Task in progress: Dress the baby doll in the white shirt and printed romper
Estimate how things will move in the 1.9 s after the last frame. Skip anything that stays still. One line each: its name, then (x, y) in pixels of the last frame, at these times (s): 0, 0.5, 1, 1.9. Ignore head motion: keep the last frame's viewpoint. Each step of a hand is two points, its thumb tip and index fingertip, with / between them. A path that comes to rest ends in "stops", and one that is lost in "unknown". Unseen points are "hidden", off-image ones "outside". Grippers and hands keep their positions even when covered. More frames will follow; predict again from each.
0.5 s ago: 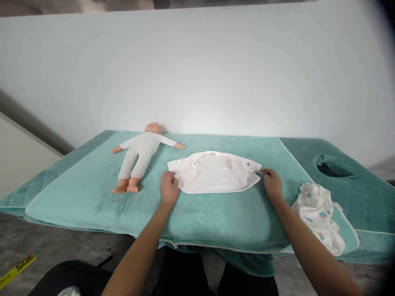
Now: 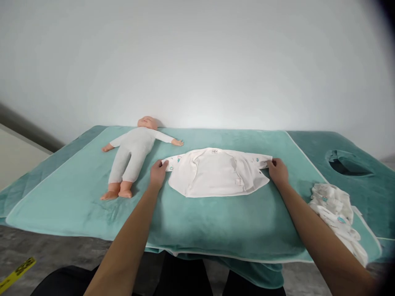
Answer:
white baby shirt: (216, 173) (215, 167) (213, 164) (213, 161)
left hand: (168, 161)/(167, 165) (162, 149)/(164, 152) (166, 145)/(165, 147) (167, 167)/(162, 160)
right hand: (269, 161)/(269, 161) (265, 146)/(265, 147) (258, 143)/(260, 144) (260, 159)/(266, 154)

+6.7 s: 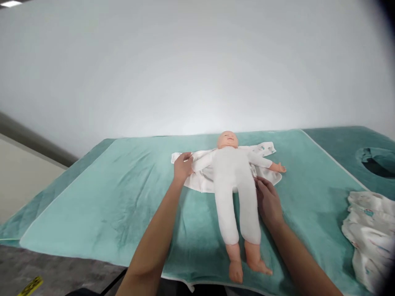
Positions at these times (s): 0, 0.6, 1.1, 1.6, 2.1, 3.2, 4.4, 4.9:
baby doll: (233, 175) (231, 169) (236, 171) (235, 172) (233, 173) (226, 164) (214, 169) (213, 172)
white baby shirt: (209, 173) (204, 179) (198, 175) (202, 170) (208, 171) (220, 158) (238, 170) (237, 166)
left hand: (195, 159)/(194, 156) (191, 157)/(191, 160) (190, 150)/(191, 152) (211, 161)/(211, 162) (204, 159)/(207, 158) (244, 165)/(248, 164) (233, 148)/(239, 143) (228, 146)/(234, 145)
right hand: (262, 183)/(258, 179) (193, 173)/(195, 166) (199, 160)/(204, 156) unknown

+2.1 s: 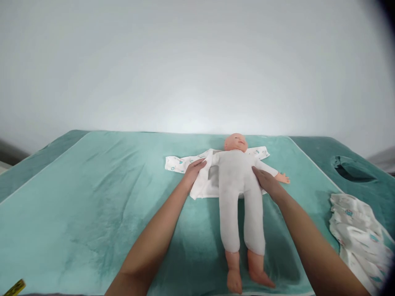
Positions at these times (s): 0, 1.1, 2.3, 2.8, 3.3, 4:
baby doll: (238, 177) (233, 168) (215, 172) (214, 175) (218, 177) (225, 179)
white baby shirt: (211, 174) (228, 162) (236, 173) (238, 169) (249, 160) (226, 170)
left hand: (208, 162)/(209, 160) (251, 169)/(254, 169) (234, 150)/(239, 146) (229, 149)/(234, 148) unknown

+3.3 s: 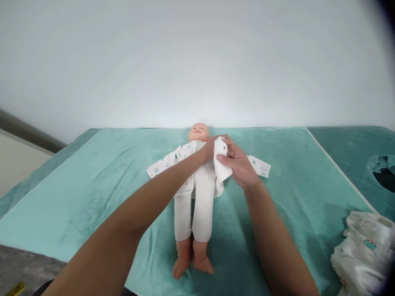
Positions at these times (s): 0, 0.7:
white baby shirt: (210, 164) (197, 172)
right hand: (215, 157)/(214, 145) (215, 183)/(213, 185)

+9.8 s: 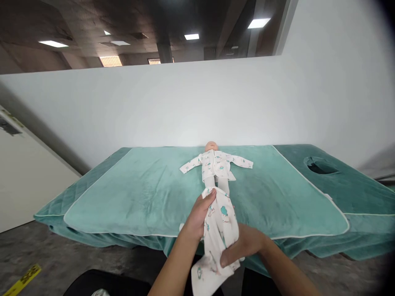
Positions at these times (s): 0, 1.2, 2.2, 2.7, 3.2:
printed romper pants: (217, 237) (231, 209) (234, 209) stops
right hand: (228, 261)/(216, 241) (241, 190)/(238, 188) unknown

